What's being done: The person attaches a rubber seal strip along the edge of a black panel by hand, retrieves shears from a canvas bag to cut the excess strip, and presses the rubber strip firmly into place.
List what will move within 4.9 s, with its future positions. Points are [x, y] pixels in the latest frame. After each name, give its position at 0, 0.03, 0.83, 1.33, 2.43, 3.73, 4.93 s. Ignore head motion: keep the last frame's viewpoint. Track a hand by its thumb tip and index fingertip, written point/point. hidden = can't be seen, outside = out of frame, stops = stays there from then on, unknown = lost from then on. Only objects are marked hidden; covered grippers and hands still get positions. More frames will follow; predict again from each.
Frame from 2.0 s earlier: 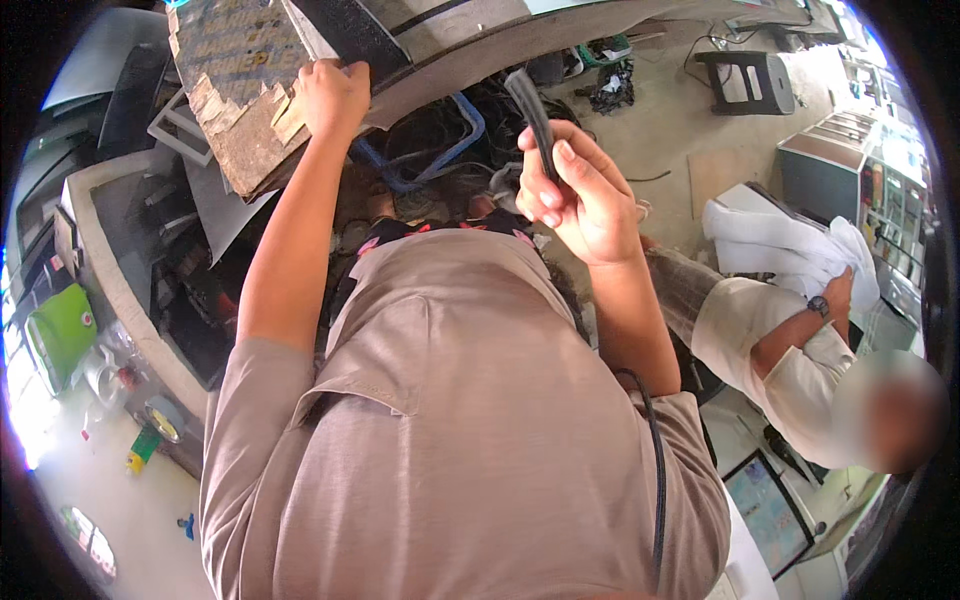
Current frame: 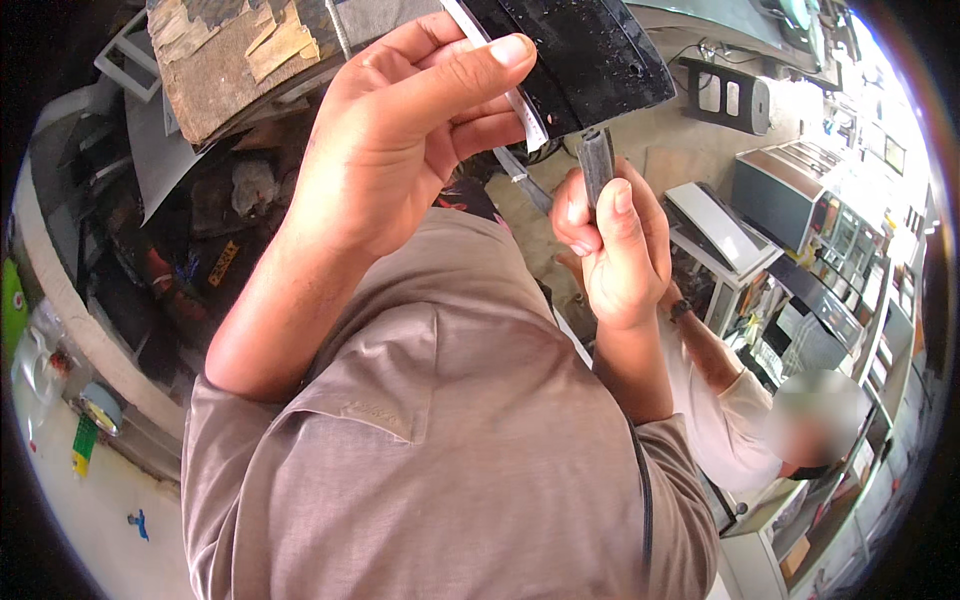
black rubber seal strip: [597, 165] [597, 165] [586, 167] [581, 158] [554, 124] [560, 117] [492, 81]
long black panel with white edge: [578, 52] [578, 52] [566, 56] [561, 59] [541, 0] outside outside
left hand: [490, 31]/[495, 32] [487, 34]/[493, 34] [518, 53]/[516, 40] [563, 114]/[548, 85] [543, 82]/[537, 75] [513, 57]/[505, 61] [501, 99]/[511, 87]
right hand: [627, 183]/[572, 209] [626, 184]/[572, 211] [618, 177]/[578, 224] [601, 166]/[573, 214] [580, 170]/[546, 189] [568, 167]/[554, 178] [522, 175]/[510, 199]

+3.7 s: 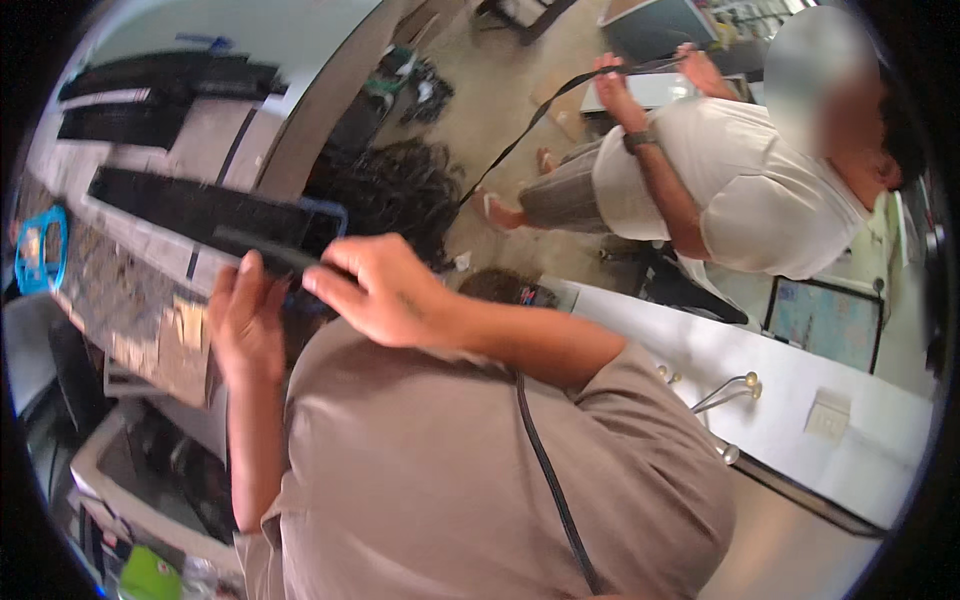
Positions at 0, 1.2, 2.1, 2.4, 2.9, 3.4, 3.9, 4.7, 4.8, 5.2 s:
black rubber seal strip: [285, 256] [265, 262] [257, 287] [251, 285] [243, 276] [234, 269] [255, 243] [258, 260] [264, 266] [262, 280]
long black panel with white edge: [202, 210] [181, 225] [154, 237] [139, 247] [150, 250] [154, 246] [204, 230] [184, 292] [176, 284] [186, 283]
left hand: [242, 256]/[251, 252] [262, 278]/[271, 257] [158, 283]/[225, 215] [139, 297]/[205, 218] [129, 296]/[194, 210] [129, 289]/[191, 207] [151, 238]/[184, 197] [207, 301]/[158, 294] [214, 293]/[181, 273] [239, 283]/[237, 269]
right hand: [312, 278]/[332, 279] [319, 296]/[344, 306] [332, 315]/[331, 315] [340, 292]/[355, 302] [334, 298]/[355, 311] [302, 294]/[320, 293] [284, 255]/[296, 255] [273, 251]/[298, 288] [275, 262]/[299, 296] [277, 281]/[302, 297]

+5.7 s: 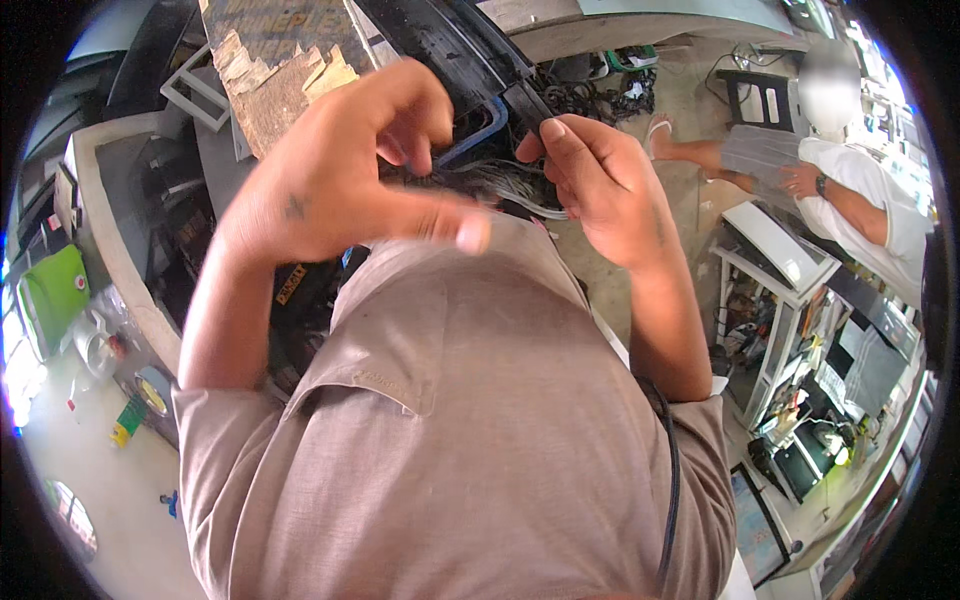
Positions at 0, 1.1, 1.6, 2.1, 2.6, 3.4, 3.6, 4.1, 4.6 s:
black rubber seal strip: [521, 100] [448, 81] [453, 75] [446, 22] [435, 19] [445, 22] [442, 4] [446, 26] [438, 53]
long black panel with white edge: [442, 42] outside outside outside outside outside outside outside outside
left hand: [456, 155]/[415, 109] [405, 7]/[468, 19] outside outside outside outside outside outside outside
right hand: [548, 125]/[534, 163] [491, 146]/[499, 152] [535, 159]/[540, 168] [504, 137]/[509, 152] [526, 127]/[526, 138] [527, 149]/[518, 172] [541, 146]/[535, 163] [526, 153]/[518, 168] [501, 167]/[497, 186]

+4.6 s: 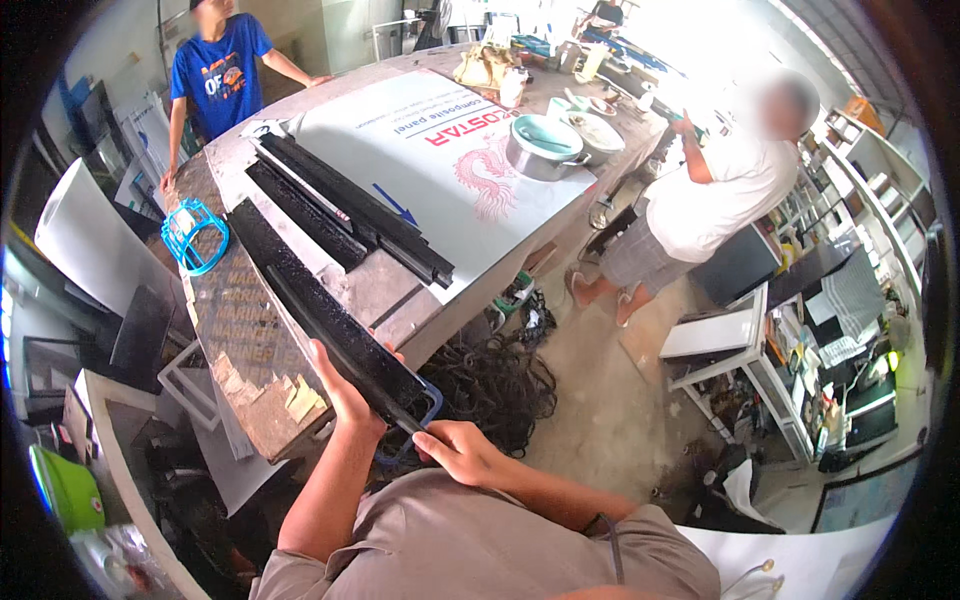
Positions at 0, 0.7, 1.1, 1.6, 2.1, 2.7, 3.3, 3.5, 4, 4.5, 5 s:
black rubber seal strip: [360, 379] [376, 372] [395, 378] [384, 391] [376, 369] [374, 359] [365, 362] [361, 361] [354, 359] [357, 389] [374, 382]
long black panel with white edge: [312, 307] [329, 297] [357, 313] [347, 318] [356, 325] [352, 317] [347, 321] [342, 316] [333, 314] [343, 348] [357, 336]
left hand: [310, 341]/[369, 334] [338, 338]/[394, 339] [345, 343]/[407, 343] [335, 356]/[396, 349] [353, 369]/[407, 363] [359, 381]/[410, 375] [349, 382]/[402, 377] [347, 384]/[400, 379] [342, 390]/[395, 384] [319, 365]/[374, 356] [324, 344]/[379, 331]
right hand: [417, 436]/[424, 449] [437, 429]/[450, 446] [428, 422]/[439, 440] [399, 381]/[405, 369] [330, 282]/[324, 272] [326, 275]/[321, 271] [318, 276]/[320, 269] [311, 269]/[314, 262] [299, 241]/[305, 235] [328, 298]/[334, 294] [408, 418]/[424, 436]

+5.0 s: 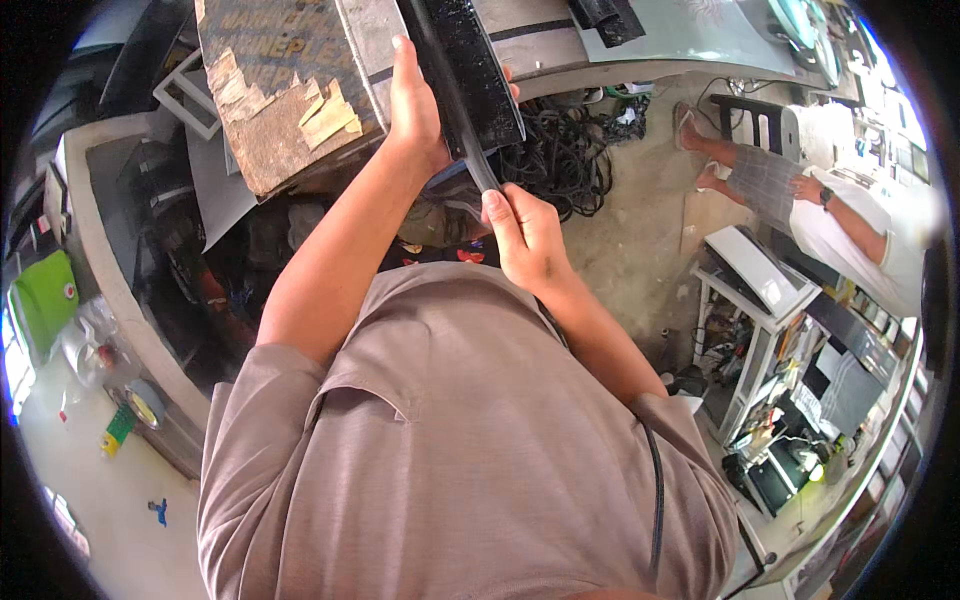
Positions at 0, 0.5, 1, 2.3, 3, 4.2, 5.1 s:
black rubber seal strip: [458, 120] [490, 103] [470, 93] [456, 78] [467, 79] [422, 62] [446, 85]
long black panel with white edge: [458, 45] [488, 47] [458, 5] [438, 2] outside outside outside
left hand: [397, 43]/[495, 51] [435, 55]/[530, 73] [427, 63]/[525, 81] [423, 64]/[513, 79] [430, 69]/[524, 86] [385, 58]/[487, 64] [418, 80]/[516, 89]
right hand: [489, 193]/[494, 221] [513, 174]/[509, 205] [515, 203]/[511, 226] [504, 190]/[511, 218] [515, 209]/[514, 228] [478, 207]/[472, 230] [496, 204]/[499, 229]

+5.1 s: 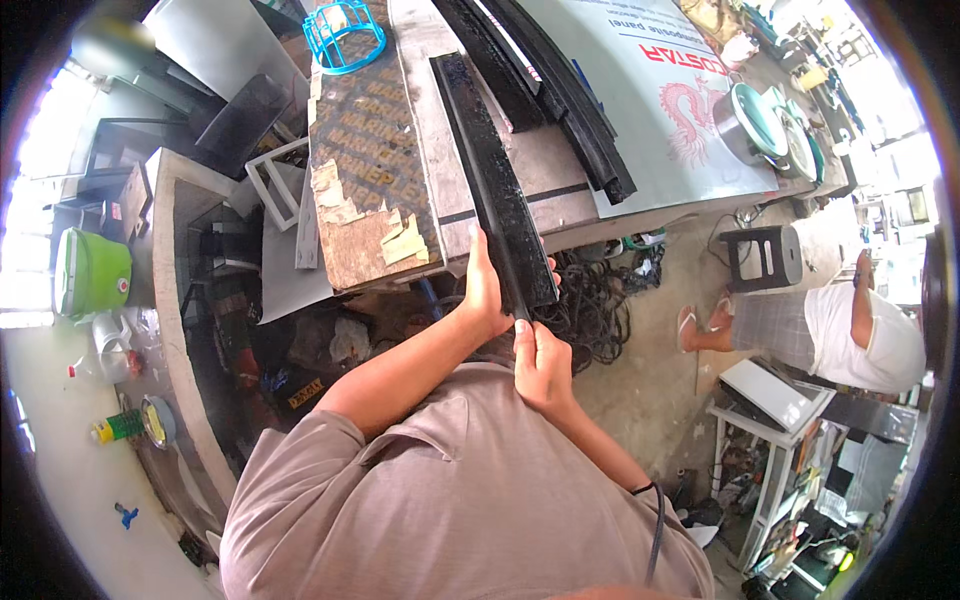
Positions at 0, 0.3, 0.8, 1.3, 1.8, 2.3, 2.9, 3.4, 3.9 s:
black rubber seal strip: [494, 232] [492, 230] [484, 232] [483, 225] [486, 218] [486, 213] [484, 216] [471, 185] [473, 211]
long black panel with white edge: [487, 165] [487, 163] [481, 163] [474, 156] [480, 162] [480, 161] [478, 161] [457, 131] [477, 155]
left hand: [475, 226]/[541, 240] [470, 228]/[538, 244] [495, 259]/[494, 279] [496, 254]/[498, 277] [490, 241]/[494, 273] [491, 239]/[495, 273] [490, 240]/[490, 272] [476, 188]/[453, 207] [472, 187]/[451, 186]
right hand: [522, 323]/[522, 345] [519, 323]/[520, 343] [509, 327]/[505, 341] [512, 323]/[509, 336] [512, 314]/[509, 335] [517, 323]/[516, 342] [513, 319]/[511, 337] [496, 263]/[496, 273] [487, 264]/[490, 276]

